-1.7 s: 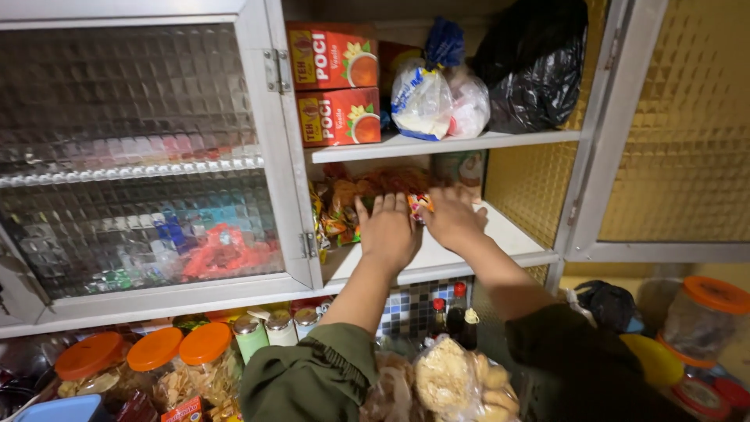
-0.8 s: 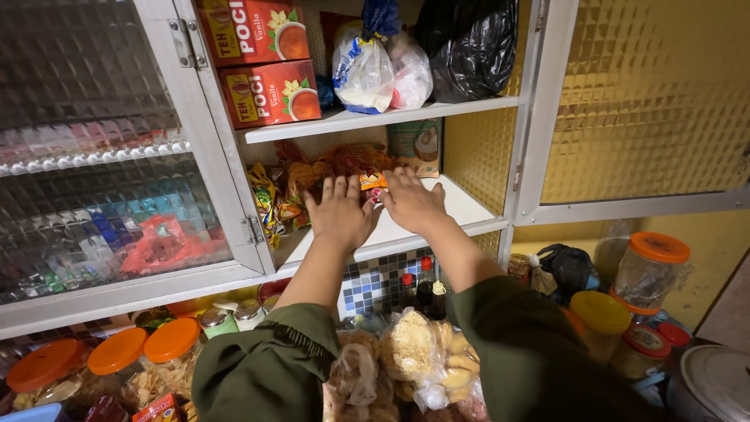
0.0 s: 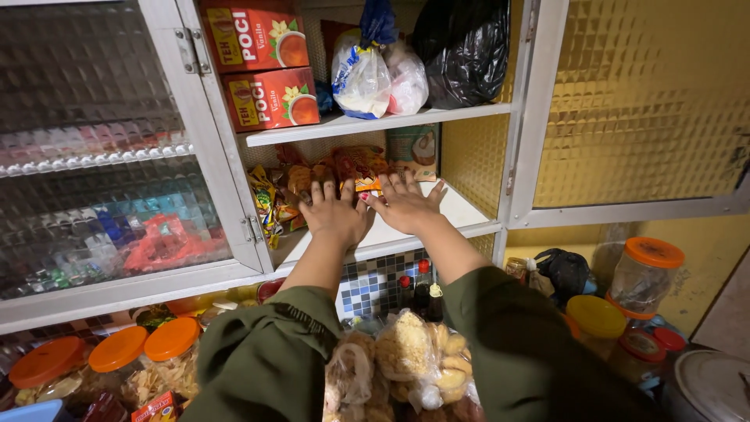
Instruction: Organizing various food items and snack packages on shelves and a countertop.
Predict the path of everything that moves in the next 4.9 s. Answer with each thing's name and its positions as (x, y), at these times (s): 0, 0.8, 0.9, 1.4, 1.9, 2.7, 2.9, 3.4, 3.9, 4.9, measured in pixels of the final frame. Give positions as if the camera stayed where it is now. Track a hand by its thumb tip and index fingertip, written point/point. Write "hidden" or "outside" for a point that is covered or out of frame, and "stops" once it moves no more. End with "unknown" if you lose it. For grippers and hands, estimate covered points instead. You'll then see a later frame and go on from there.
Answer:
brown Supermi noodle packet: (105, 409) (105, 409) (105, 409) (105, 409) (105, 409) outside (104, 419) (120, 419) outside outside
left hand: (364, 199)/(348, 177) (354, 239)/(333, 204) (347, 262)/(327, 223) (235, 390)/(212, 354) outside outside outside outside outside outside
right hand: (369, 199)/(384, 173) (366, 238)/(376, 194) (355, 257)/(363, 209) (228, 391)/(225, 331) outside outside outside outside outside outside

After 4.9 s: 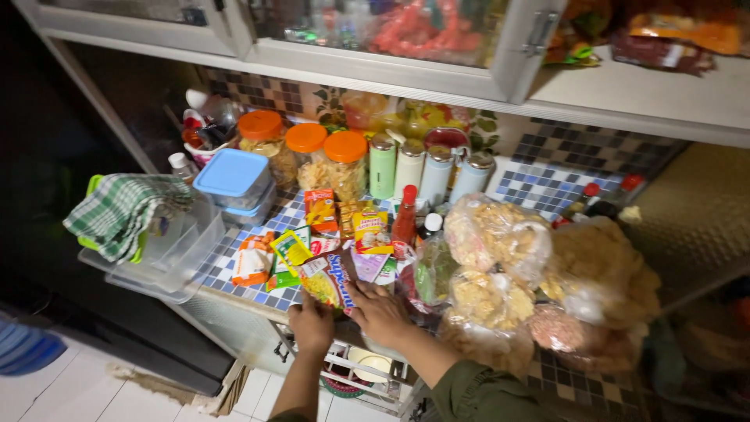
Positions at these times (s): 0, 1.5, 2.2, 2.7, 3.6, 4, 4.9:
brown Supermi noodle packet: (329, 280) (328, 278) (328, 278) (328, 278) (323, 287) (327, 282) (366, 261)
left hand: (326, 306)/(302, 288) (370, 306)/(353, 276) (357, 321)/(342, 282) (352, 323)/(340, 284) (327, 305)/(299, 284) (327, 301)/(296, 278) (370, 274)/(328, 245)
right hand: (350, 310)/(349, 281) (427, 296)/(434, 256) (427, 295)/(434, 258) (420, 292)/(430, 257) (341, 298)/(340, 258) (335, 296)/(335, 263) (388, 274)/(386, 238)

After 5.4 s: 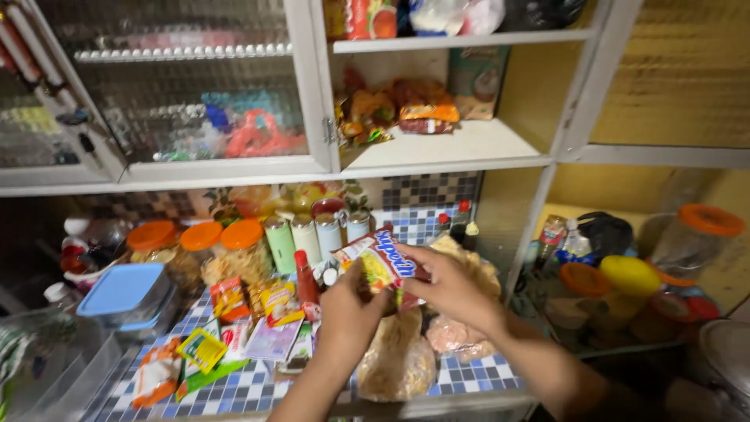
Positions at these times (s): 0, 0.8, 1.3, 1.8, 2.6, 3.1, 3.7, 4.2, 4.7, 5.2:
brown Supermi noodle packet: (382, 265) (452, 140) (440, 99) (429, 104) (428, 92) (429, 91) (431, 91) (430, 95) (428, 90) (429, 89)
left hand: (387, 291)/(359, 259) (439, 174)/(415, 138) (424, 123)/(412, 86) (415, 121)/(406, 108) (415, 111)/(407, 93) (418, 112)/(406, 90) (422, 111)/(410, 114) (414, 111)/(403, 119) (416, 109)/(406, 92) (430, 118)/(413, 92)
right hand: (403, 285)/(396, 244) (470, 166)/(466, 119) (448, 128)/(453, 83) (436, 120)/(442, 112) (440, 105)/(447, 124) (444, 101)/(450, 117) (438, 112)/(450, 113) (438, 114)/(442, 93) (438, 111)/(443, 92) (442, 111)/(444, 75)

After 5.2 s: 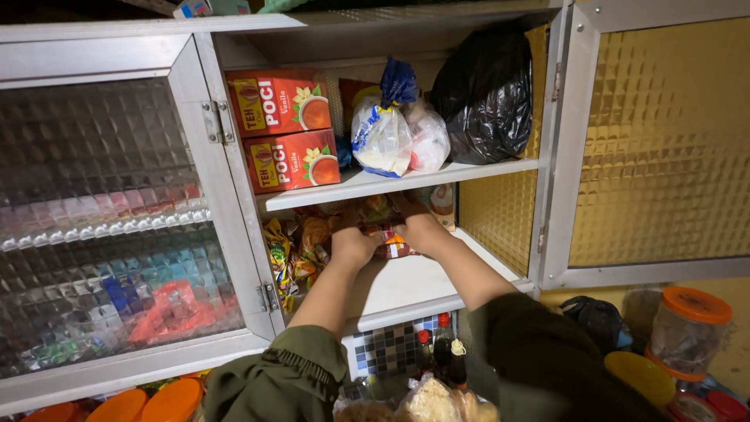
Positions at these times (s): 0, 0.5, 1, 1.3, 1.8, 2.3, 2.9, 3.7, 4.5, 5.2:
left hand: (385, 236)/(363, 210) (384, 234)/(363, 232) (384, 240)/(363, 226) (386, 255)/(353, 221) (376, 309)/(345, 267) outside/(283, 411) outside outside outside outside
right hand: (397, 228)/(393, 191) (397, 229)/(409, 221) (401, 241)/(407, 214) (404, 256)/(407, 215) (396, 309)/(404, 258) outside/(332, 404) outside outside outside outside

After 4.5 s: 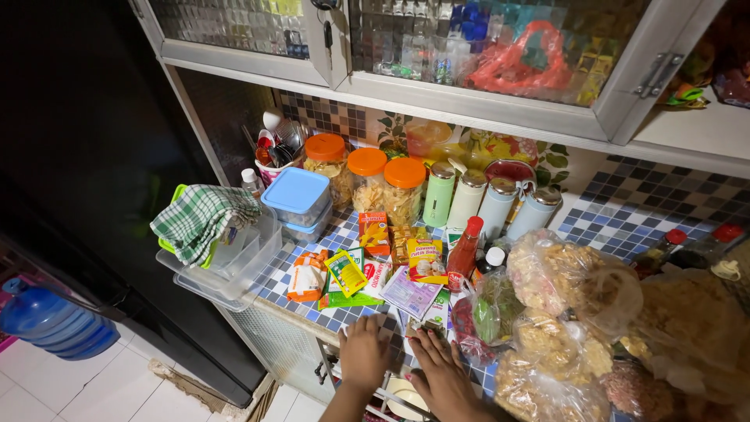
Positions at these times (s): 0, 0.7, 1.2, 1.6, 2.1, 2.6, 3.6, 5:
white and red Ajinomoto packet: (375, 275) hidden hidden hidden hidden (378, 266) (384, 232) (601, 242)
left hand: (386, 341)/(372, 316) (380, 281)/(378, 257) (384, 258)/(367, 238) (388, 254)/(375, 233) (386, 262)/(375, 250) (382, 274)/(374, 252) (385, 243)/(376, 230) (580, 223)/(575, 229)
right hand: (409, 378)/(413, 336) (410, 315)/(410, 276) (400, 296)/(405, 257) (405, 284)/(411, 247) (402, 287)/(403, 253) (403, 289)/(404, 257) (397, 275)/(408, 240) (628, 231)/(600, 230)

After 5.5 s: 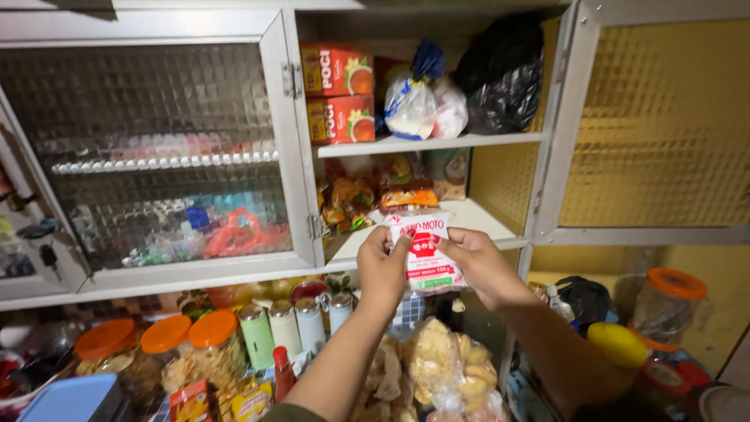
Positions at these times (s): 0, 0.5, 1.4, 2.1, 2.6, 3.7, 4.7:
white and red Ajinomoto packet: (424, 250) (467, 201) (456, 178) (455, 177) (455, 178) (458, 193) hidden
left hand: (409, 236)/(408, 244) (428, 206)/(429, 209) (449, 193)/(449, 185) (450, 197)/(450, 192) (457, 208)/(456, 203) (399, 305)/(381, 264) outside
right hand: (438, 240)/(422, 241) (473, 202)/(468, 201) (466, 186)/(468, 184) (456, 180)/(458, 185) (468, 197)/(473, 185) (406, 306)/(399, 265) outside

